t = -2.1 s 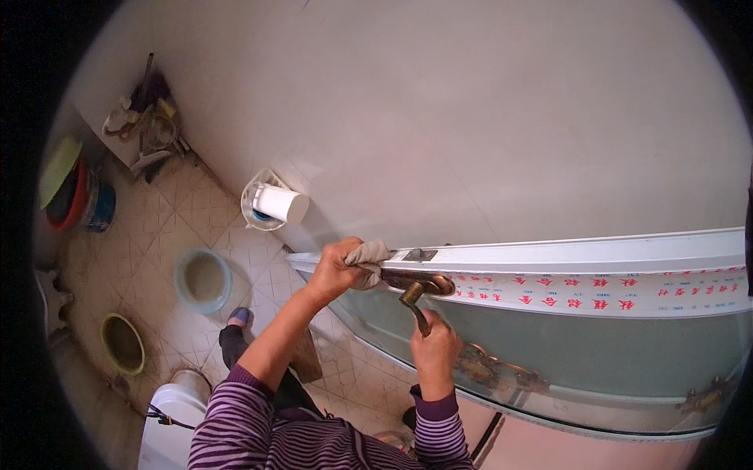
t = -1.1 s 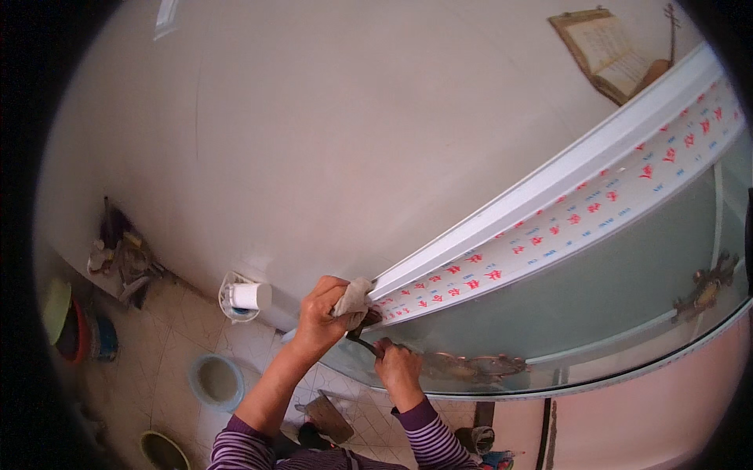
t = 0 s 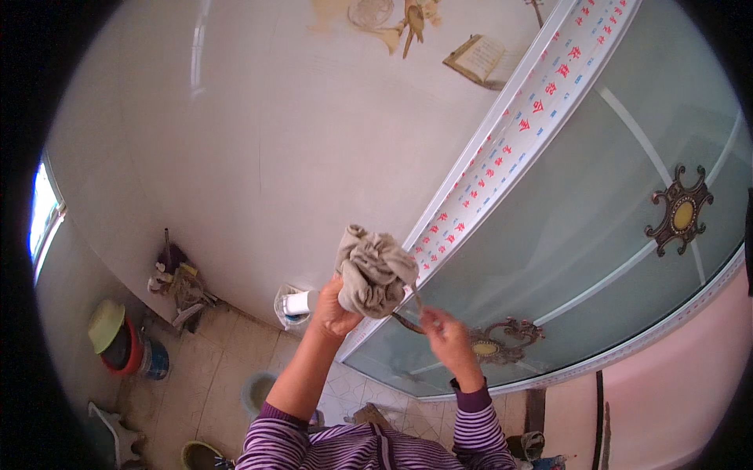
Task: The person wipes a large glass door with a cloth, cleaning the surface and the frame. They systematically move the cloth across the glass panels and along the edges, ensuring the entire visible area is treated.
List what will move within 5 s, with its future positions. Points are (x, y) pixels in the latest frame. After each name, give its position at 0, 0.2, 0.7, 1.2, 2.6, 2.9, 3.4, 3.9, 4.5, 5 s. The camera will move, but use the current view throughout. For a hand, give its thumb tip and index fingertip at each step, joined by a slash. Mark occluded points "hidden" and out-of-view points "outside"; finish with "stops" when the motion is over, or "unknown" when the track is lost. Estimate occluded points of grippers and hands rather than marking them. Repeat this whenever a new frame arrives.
gray cleaning cloth: (374, 273) (369, 331) (360, 366) (366, 353) (532, 38) outside hidden hidden hidden outside
left hand: (346, 270)/(361, 253) (347, 331)/(364, 307) (352, 366)/(364, 349) (363, 360)/(373, 346) (515, 40)/(522, 21) outside unknown
right hand: (419, 326)/(426, 308) (405, 331)/(397, 318) (378, 363)/(383, 353) (383, 369)/(374, 356) (475, 211)/(479, 194) (575, 59)/(588, 28) unknown

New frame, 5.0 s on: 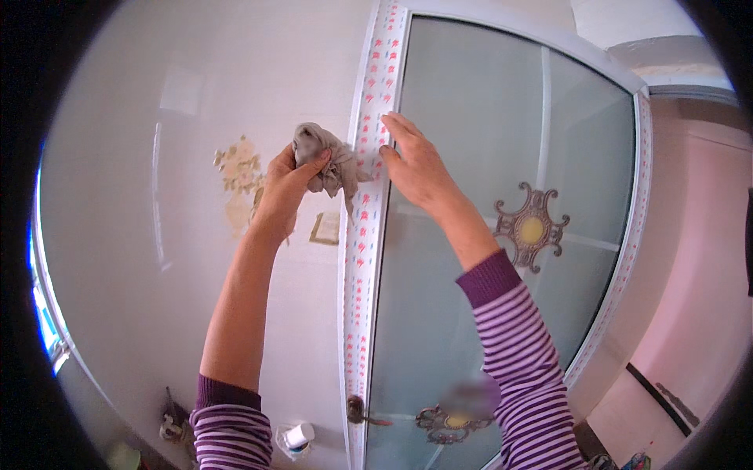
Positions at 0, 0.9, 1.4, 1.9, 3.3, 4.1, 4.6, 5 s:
gray cleaning cloth: (326, 161) (425, 277) (487, 205) (467, 7) (557, 37) (588, 54) (527, 28) (545, 37)
left hand: (327, 150)/(330, 150) (412, 267)/(408, 252) (459, 179)/(442, 167) (409, 114)/(402, 82) (380, 108)/(389, 82) (374, 108)/(380, 82) (374, 110)/(385, 82) (380, 107)/(389, 80)
right hand: (383, 149)/(388, 117) (440, 258)/(447, 258) (503, 180)/(492, 167) (462, 4)/outside (556, 35)/(556, 22) (588, 64)/(590, 49) (532, 30)/(528, 25) (547, 51)/(546, 39)

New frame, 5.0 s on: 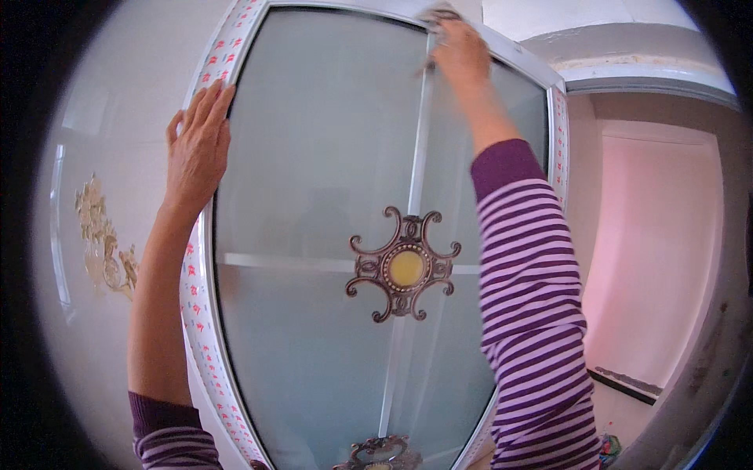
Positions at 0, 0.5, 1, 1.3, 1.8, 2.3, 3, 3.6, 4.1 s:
gray cleaning cloth: (439, 23) (435, 22) (291, 5) (290, 14) (460, 24) (490, 105) (423, 248) (463, 217) (555, 106)
left hand: (216, 123)/(227, 86) (226, 124)/(236, 87) (229, 125)/(236, 88) (230, 123)/(238, 87) (222, 123)/(233, 85) (222, 123)/(233, 86) (387, 241)/(394, 221) (440, 235)/(443, 212) (455, 210)/(463, 164)
right hand: (439, 40)/(440, 26) (430, 47)/(433, 36) (295, 21)/(300, 11) (313, 9)/(309, 5) (461, 46)/(462, 27) (491, 91)/(486, 86) (423, 238)/(396, 206) (463, 209)/(447, 200) (544, 104)/(563, 93)

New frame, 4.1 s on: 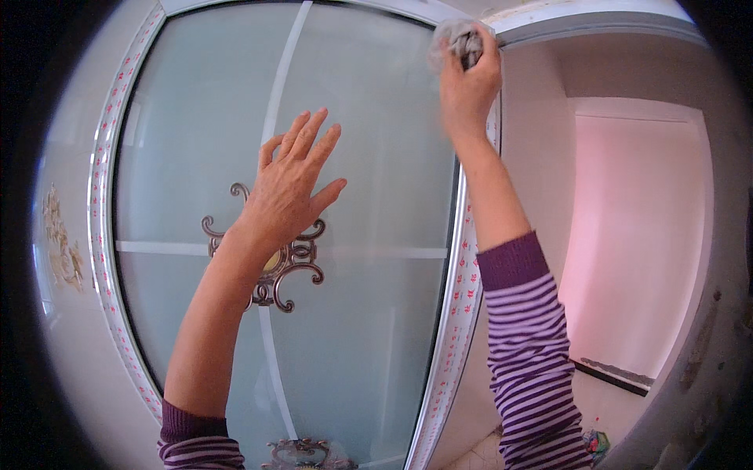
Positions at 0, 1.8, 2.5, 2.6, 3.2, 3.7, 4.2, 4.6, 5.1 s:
gray cleaning cloth: (458, 46) (487, 93) (482, 114) (480, 138) (467, 201) (436, 369) (428, 393) (418, 440) (406, 439)
left hand: (333, 182)/(335, 126) (322, 186)/(339, 129) (319, 182)/(336, 129) (320, 180)/(336, 127) (358, 257)/(382, 213) (371, 372)/(378, 351) (340, 425)/(351, 417) (381, 444)/(384, 433) (398, 450)/(395, 432)
right hand: (442, 44)/(468, 29) (488, 89)/(501, 88) (484, 116)/(500, 110) (483, 139)/(500, 131) (468, 205)/(483, 195) (432, 371)/(443, 360) (425, 396)/(437, 387) (416, 450)/(425, 437) (422, 455)/(429, 426)

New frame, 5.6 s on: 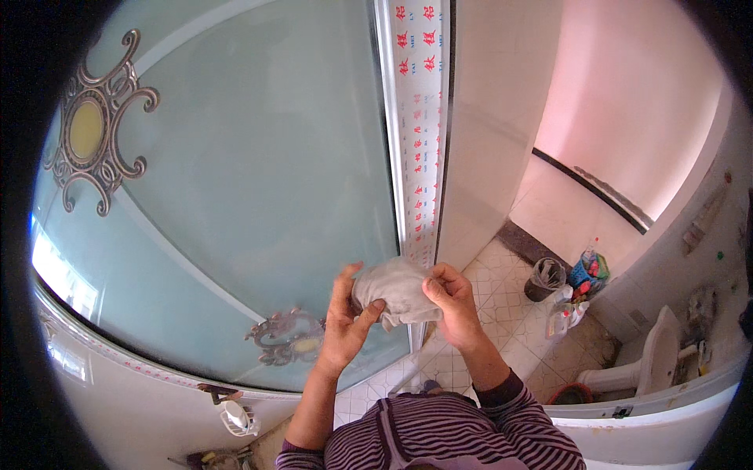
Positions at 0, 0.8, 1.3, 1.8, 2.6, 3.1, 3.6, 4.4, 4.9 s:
gray cleaning cloth: (395, 293) (411, 284) (429, 152) outside outside hidden hidden (379, 73) (398, 220)
left hand: (384, 306)/(368, 270) (397, 290)/(385, 261) (403, 260)/(399, 227) (403, 258)/(404, 237) (402, 266)/(406, 249) (404, 267)/(408, 246) (402, 267)/(406, 249) (360, 321)/(363, 300) (328, 375)/(327, 363)
right hand: (423, 284)/(419, 278) (415, 280)/(420, 256) (425, 164)/(443, 125) (439, 15)/outside outside unknown

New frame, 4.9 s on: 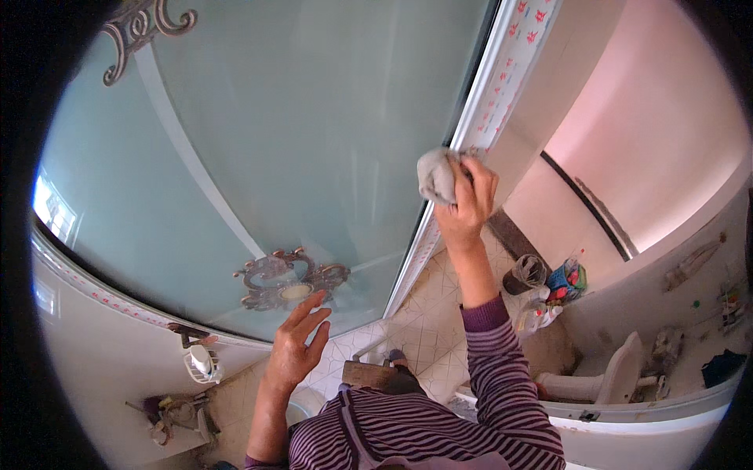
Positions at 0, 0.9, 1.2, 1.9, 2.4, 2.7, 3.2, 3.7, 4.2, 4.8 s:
gray cleaning cloth: (441, 175) (413, 269) (401, 290) (427, 252) (395, 308) (377, 327) (337, 307) hidden hidden hidden
left hand: (326, 326)/(328, 312) (337, 360)/(340, 348) (351, 363)/(353, 351) (378, 333)/(365, 304) (370, 325)/(359, 300) (352, 339)/(342, 308) (329, 320)/(321, 281) (77, 252)/(49, 256) (92, 245)/(61, 239) (87, 241)/(60, 241)
right hand: (439, 183)/(447, 168) (406, 271)/(421, 259) (408, 281)/(411, 280) (459, 247)/(433, 227) (428, 301)/(407, 272) (437, 300)/(429, 259) (333, 318)/(331, 254) unknown

